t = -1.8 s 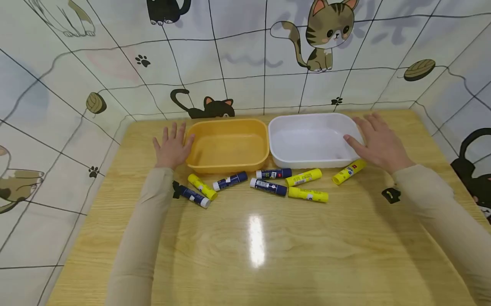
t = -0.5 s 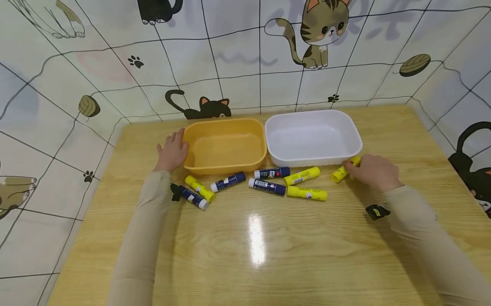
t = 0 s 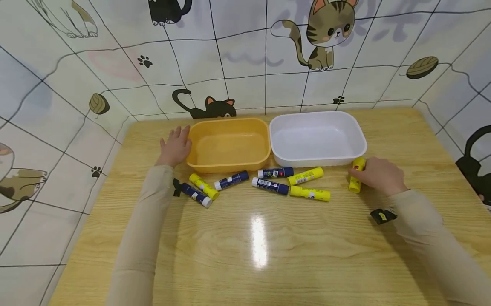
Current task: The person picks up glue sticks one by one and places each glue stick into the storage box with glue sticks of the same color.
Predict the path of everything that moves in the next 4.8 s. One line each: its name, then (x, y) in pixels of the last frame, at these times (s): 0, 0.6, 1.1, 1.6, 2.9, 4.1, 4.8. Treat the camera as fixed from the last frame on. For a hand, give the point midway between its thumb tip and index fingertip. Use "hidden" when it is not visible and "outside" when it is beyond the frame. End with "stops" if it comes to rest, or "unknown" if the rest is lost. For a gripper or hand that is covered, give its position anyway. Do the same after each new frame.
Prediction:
yellow glue stick: (357, 174) (361, 184) (362, 191) (360, 196) (345, 201) (334, 160) (323, 137)
right hand: (362, 177) (364, 185) (365, 192) (363, 197) (347, 201) (337, 160) (326, 137)

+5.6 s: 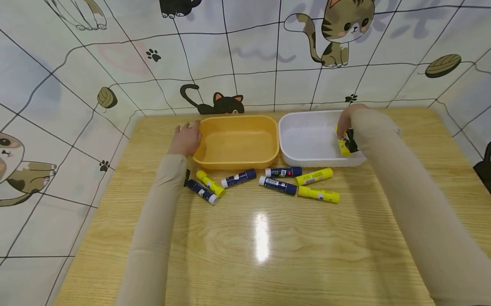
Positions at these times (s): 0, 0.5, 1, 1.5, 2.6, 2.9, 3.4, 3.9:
yellow glue stick: (344, 142) (349, 144) (356, 142) stops
dark blue glue stick: (202, 191) (202, 191) (202, 191) (202, 191) (194, 186) (193, 186) (200, 195) (224, 195)
right hand: (346, 134) (354, 130) (343, 132) (295, 152) (203, 193) (204, 192) (210, 204) (232, 204)

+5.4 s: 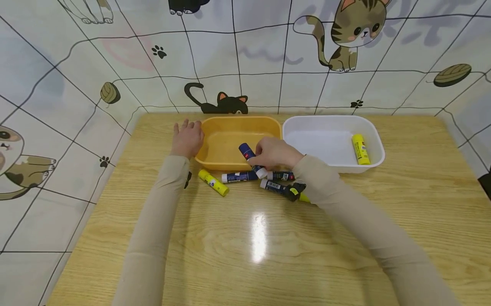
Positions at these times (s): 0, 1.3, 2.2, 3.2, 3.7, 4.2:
dark blue glue stick: (252, 161) (258, 145) (243, 147) stops
right hand: (255, 164) (260, 144) (263, 143) (256, 149) (265, 170) (296, 192)

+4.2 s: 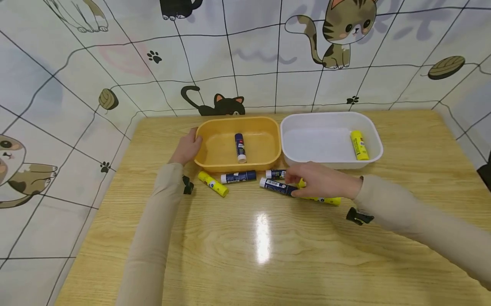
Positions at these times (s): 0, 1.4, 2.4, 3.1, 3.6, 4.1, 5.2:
yellow glue stick: (322, 200) (309, 197) (311, 209) (312, 204) (316, 184) (322, 174) (311, 142)
right hand: (292, 190) (315, 198) (316, 214) (317, 207) (320, 187) (323, 174) (310, 141)

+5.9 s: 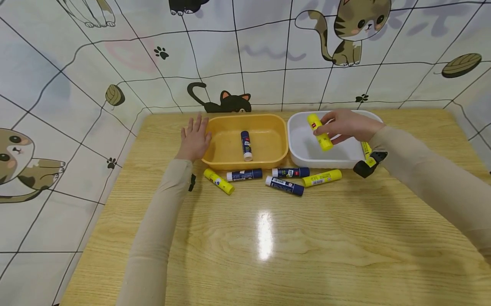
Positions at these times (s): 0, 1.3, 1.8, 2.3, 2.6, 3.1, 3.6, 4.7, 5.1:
yellow glue stick: (320, 133) (345, 141) (346, 143) (341, 142) (337, 142) stops
yellow glue stick: (322, 178) (322, 178) (322, 178) (322, 178) (322, 178) (312, 182) (312, 185) (317, 189) (317, 187)
right hand: (320, 128) (345, 144) (352, 139) (333, 155) (321, 176) (322, 187) (321, 179) (320, 187) (320, 189)

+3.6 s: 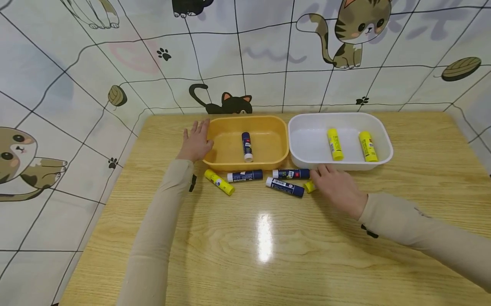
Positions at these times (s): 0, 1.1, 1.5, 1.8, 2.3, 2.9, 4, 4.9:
yellow glue stick: (312, 185) (317, 190) (317, 189) (317, 187) (319, 184) (320, 176) (331, 158) (347, 147)
right hand: (321, 180) (320, 188) (320, 190) (319, 189) (320, 186) (322, 180) (331, 164) (345, 147)

